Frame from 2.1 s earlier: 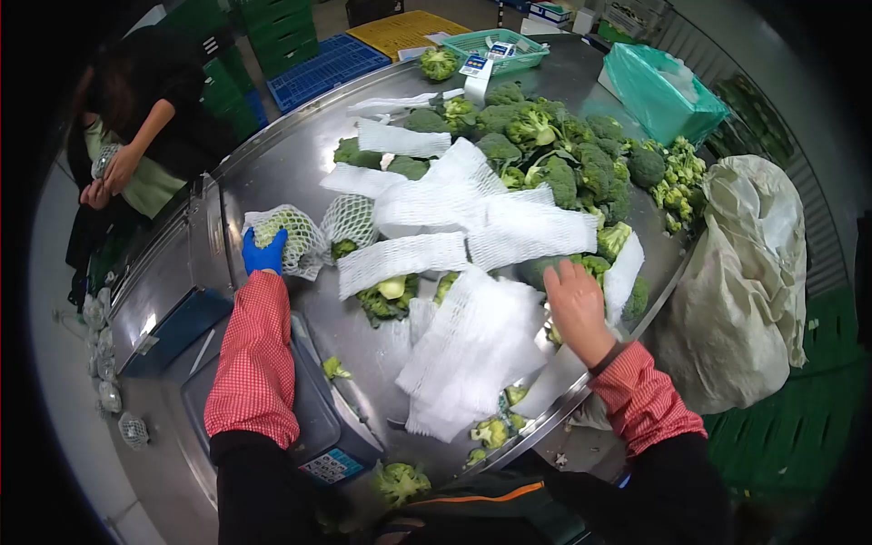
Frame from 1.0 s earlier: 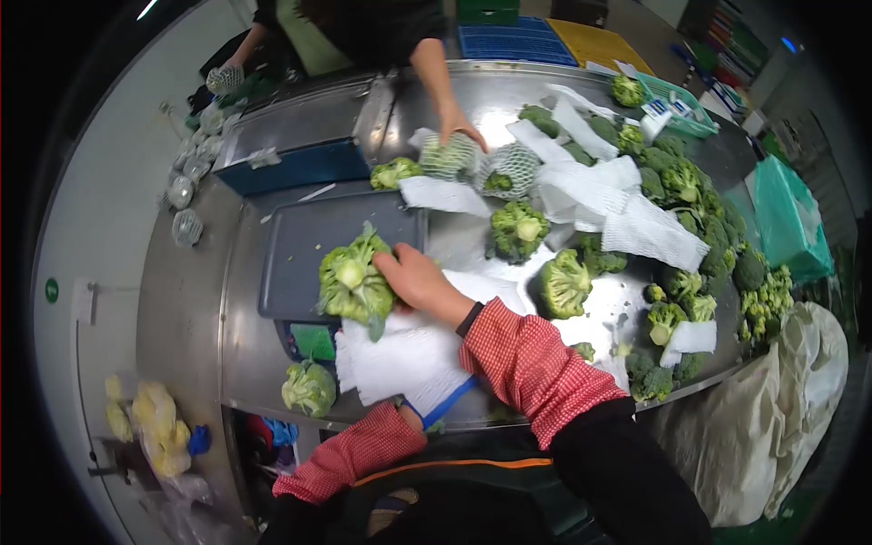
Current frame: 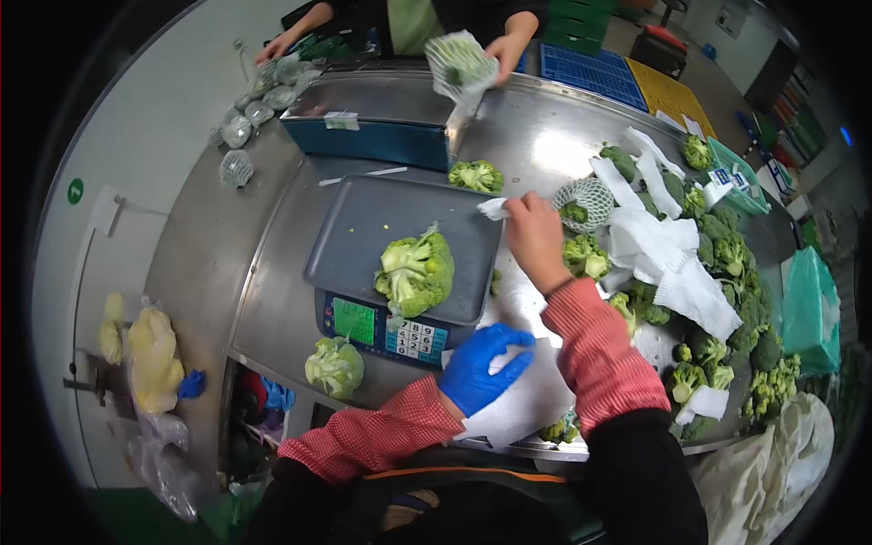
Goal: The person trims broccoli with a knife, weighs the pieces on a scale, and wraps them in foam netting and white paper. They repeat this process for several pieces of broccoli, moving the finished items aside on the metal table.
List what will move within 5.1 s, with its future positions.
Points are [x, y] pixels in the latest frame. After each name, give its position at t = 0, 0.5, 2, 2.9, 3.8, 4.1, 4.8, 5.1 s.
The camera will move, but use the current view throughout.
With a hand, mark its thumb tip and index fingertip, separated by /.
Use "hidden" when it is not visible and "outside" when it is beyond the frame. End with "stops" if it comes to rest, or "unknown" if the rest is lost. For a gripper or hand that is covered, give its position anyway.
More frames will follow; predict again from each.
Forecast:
leafy broccoli head: [416, 272] [416, 272] [448, 408] [530, 156] stops
white foam net sleeve: [496, 208] [505, 384] [452, 381] [528, 165] stops
stack of white foam sleeves: [520, 395] [529, 395] [529, 395] [529, 395] [550, 380] [544, 384] [506, 404] [506, 404]
round broccoli head: hidden hidden hidden [664, 295] [675, 295] [680, 287] [437, 330] [452, 340]
wide white foam sleeve: [698, 300] [698, 300] [698, 300] [698, 300] [710, 286] stops
left hand: [524, 362]/[523, 337] [509, 346]/[511, 340] [387, 336]/[420, 339] [536, 142]/[523, 132] [569, 323]/[573, 324] [545, 372]/[549, 373] [387, 315]/[438, 305] [403, 319]/[448, 309]
right hand: [513, 221]/[512, 208] [529, 345]/[537, 331] [503, 335]/[471, 349] [565, 317]/[562, 317] [655, 310]/[678, 290] [682, 294]/[683, 293] [452, 383]/[484, 322] [491, 367]/[517, 306]

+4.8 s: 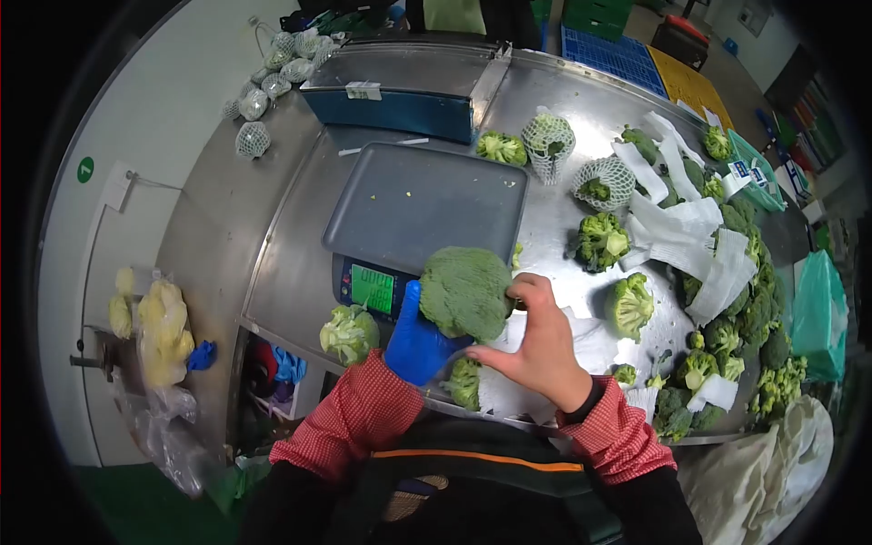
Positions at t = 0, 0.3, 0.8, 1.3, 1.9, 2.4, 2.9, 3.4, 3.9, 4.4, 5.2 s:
stack of white foam sleeves: [525, 375] [525, 375] [525, 375] [525, 375] [525, 375] [534, 369] [546, 374] [540, 381] [457, 365] stops
round broccoli head: [466, 292] [478, 304] [490, 291] [511, 293] [536, 297] [445, 218] [424, 203] stops
white foam net sleeve: hidden hidden hidden hidden hidden hidden [555, 352] [616, 314] [509, 384] [464, 408] [441, 420]
left hand: [411, 278]/[462, 271] [427, 283]/[472, 276] [451, 291]/[472, 285] [469, 288]/[495, 278] [491, 288]/[513, 279] [447, 200]/[430, 182] [540, 407]/[539, 388] [554, 366]/[550, 331] [539, 315]/[544, 316] [508, 343]/[529, 344] [503, 372]/[506, 373]
right hand: [476, 350]/[513, 287] [518, 333]/[545, 273] [544, 287]/[530, 269] [570, 282]/[550, 272] [563, 321]/[582, 270] [572, 350]/[579, 338] [546, 339]/[547, 329] [640, 281]/[649, 291] [555, 317]/[569, 305] [515, 358]/[519, 360] [542, 266]/[544, 256]

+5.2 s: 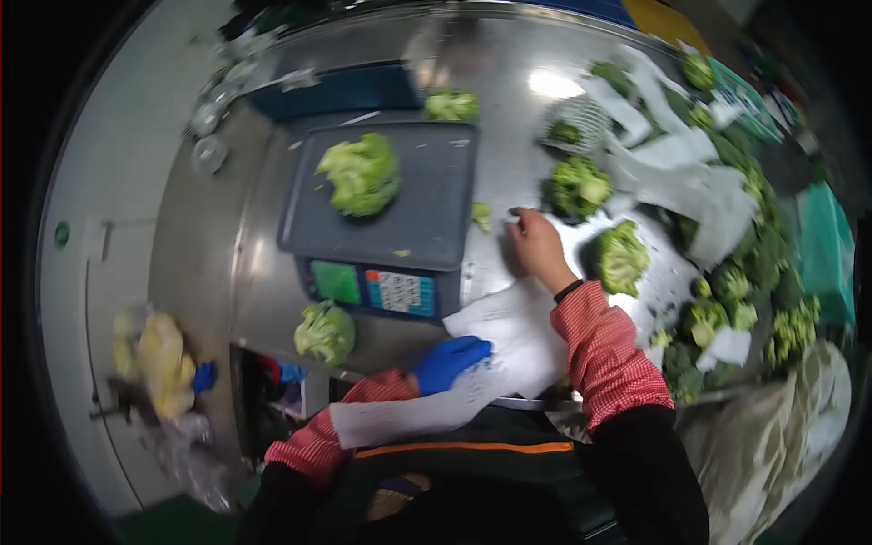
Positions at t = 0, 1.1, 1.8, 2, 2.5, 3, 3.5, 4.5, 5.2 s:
round broccoli head: [360, 174] [348, 176] [351, 170] [355, 173] [355, 173] [355, 173] [382, 253] [397, 181] [483, 120]
white foam net sleeve: [422, 411] [386, 397] [391, 398] [382, 396] [413, 355] [368, 195] [391, 241] [403, 194] [474, 132]
small broccoli floret: [481, 215] [344, 176] hidden hidden hidden hidden hidden hidden hidden
left hand: [481, 352]/[487, 352] [414, 330]/[428, 324] [420, 334]/[434, 325] [397, 319]/[412, 314] [392, 325]/[419, 318] [309, 211]/[314, 199] [320, 197]/[366, 198] [356, 249]/[376, 252] [479, 91]/[470, 79]
right hand: [511, 227]/[513, 216] [344, 203]/[342, 173] [338, 203]/[332, 190] [327, 224]/[324, 186] [397, 263]/[395, 264] [397, 149]/[409, 152] [433, 198]/[416, 213] [440, 216]/[461, 192] [536, 243]/[560, 203]

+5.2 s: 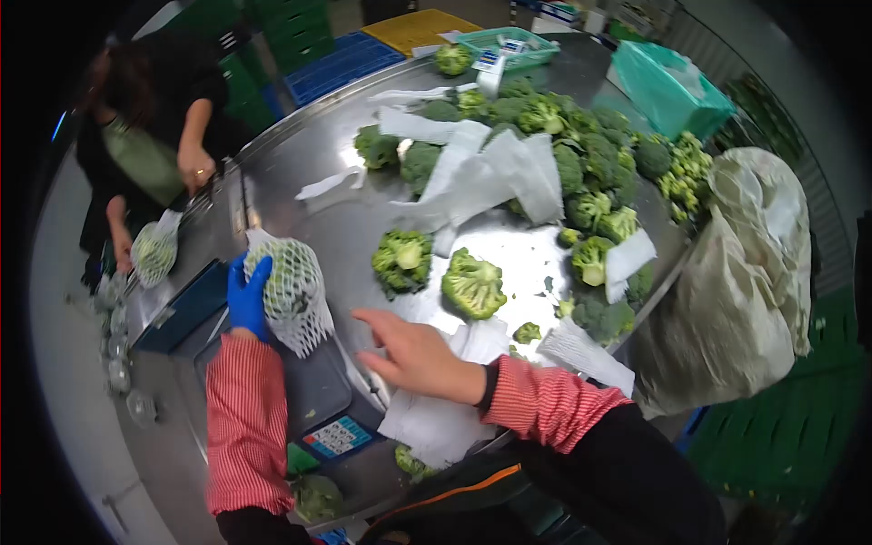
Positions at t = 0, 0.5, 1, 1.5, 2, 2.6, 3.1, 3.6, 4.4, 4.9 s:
stack of white foam sleeves: [443, 402] [443, 402] [470, 394] [462, 401] [462, 401] [460, 401] [451, 402] stops
round broccoli head: [285, 281] [335, 234] [330, 243] stops
white foam net sleeve: [289, 290] [340, 236] [331, 246] stops
wide broccoli head: [613, 225] [613, 225] [592, 237] [574, 248] [581, 248] [304, 358] [268, 382] [268, 382] [268, 382] [351, 469]
white foam net sleeve: hidden hidden hidden hidden hidden [446, 392] [420, 396] [422, 438] [281, 344] [363, 452]
left hand: [267, 263]/[257, 254] [326, 224]/[313, 220] [444, 369]/[424, 350] [432, 380]/[415, 369] [409, 386]/[398, 375] [418, 376]/[405, 363] [393, 372]/[384, 355] [376, 382]/[394, 372] [247, 370]/[255, 372] [298, 442]/[319, 420]
right hand: [367, 358]/[360, 317] [623, 212]/[635, 204] [577, 205]/[577, 197] [585, 235]/[583, 213] [578, 247]/[584, 221] [325, 343]/[312, 311] [358, 350]/[352, 312] [384, 371]/[385, 369] [293, 294]/[302, 300] [368, 365]/[360, 399]

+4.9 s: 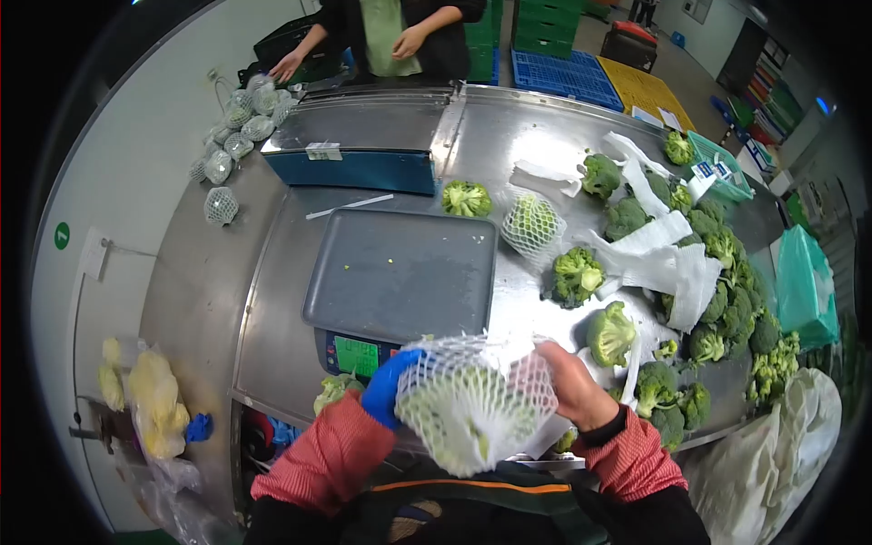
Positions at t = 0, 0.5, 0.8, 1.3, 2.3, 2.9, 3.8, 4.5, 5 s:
stack of white foam sleeves: [556, 422] [556, 422] [556, 422] [556, 422] [534, 438] [536, 425] [502, 424] stops
wide broccoli head: [470, 409] [496, 434] [522, 323] [512, 169] [504, 164] stops
white foam net sleeve: [476, 401] [496, 437] [522, 323] [510, 173] [501, 163] stops
broccoli head with thick stalk: [657, 384] [657, 384] [657, 384] [657, 384] [450, 293] [458, 300] stops
white foam net sleeve: [632, 365] [632, 365] [632, 365] [632, 365] [632, 365] [641, 363] [474, 453] [520, 424] [540, 435]
left hand: [428, 353]/[456, 349] [442, 380]/[468, 375] [467, 291]/[482, 274] [487, 168]/[488, 169] [522, 415]/[528, 405] [550, 401]/[554, 385] [506, 398]/[528, 398] [567, 422]/[569, 420] [567, 414]/[557, 412]
right hand: [544, 337]/[518, 357] [537, 410]/[505, 414] [554, 322]/[518, 331] [679, 351]/[679, 348] [494, 282]/[489, 284] [634, 363]/[644, 350] [520, 449]/[523, 442] [623, 426]/[617, 420] [664, 345]/[668, 330]

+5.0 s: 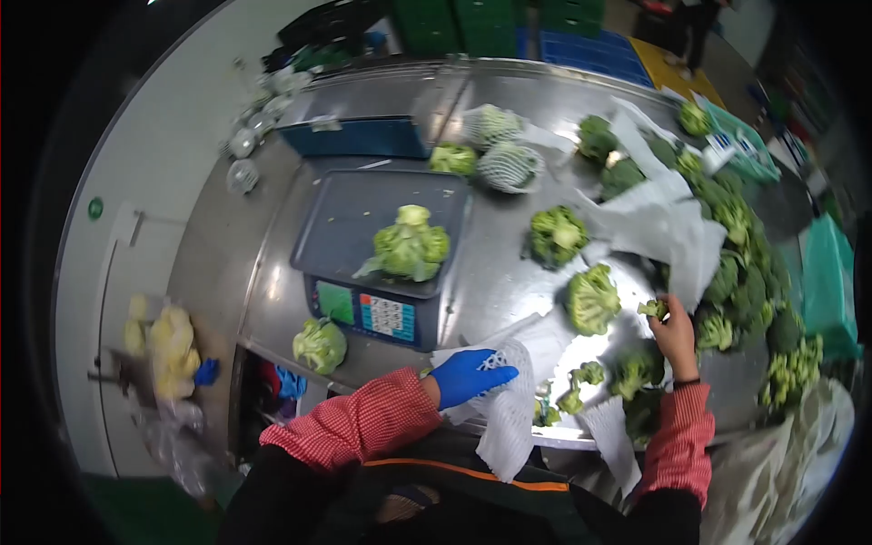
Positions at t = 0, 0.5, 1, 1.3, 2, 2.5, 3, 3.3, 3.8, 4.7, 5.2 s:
white foam net sleeve: [507, 402] [378, 325] [379, 315] [386, 318] [393, 319] [394, 326] [396, 326] [396, 326] [391, 325] [384, 335] [381, 345]
small broccoli floret: [654, 309] [431, 262] [401, 257] [397, 250] [430, 257] [412, 252] [417, 248] [422, 248] [431, 247] [423, 247] [423, 251]
left hand: [511, 372]/[507, 371] [375, 297]/[358, 277] [371, 282]/[361, 258] [387, 275]/[373, 249] [393, 277]/[377, 255] [393, 278]/[378, 260] [395, 280]/[381, 263] [396, 280]/[382, 263] [393, 282]/[378, 262] [384, 285]/[375, 263] [382, 285]/[377, 265]
right hand: [653, 319]/[659, 302] [428, 274]/[454, 255] [410, 273]/[415, 246] [409, 273]/[396, 250] [433, 264]/[438, 249] [419, 255]/[424, 220] [425, 262]/[424, 239] [429, 260]/[432, 239] [431, 260]/[441, 232] [425, 264]/[436, 233] [420, 269]/[437, 230]

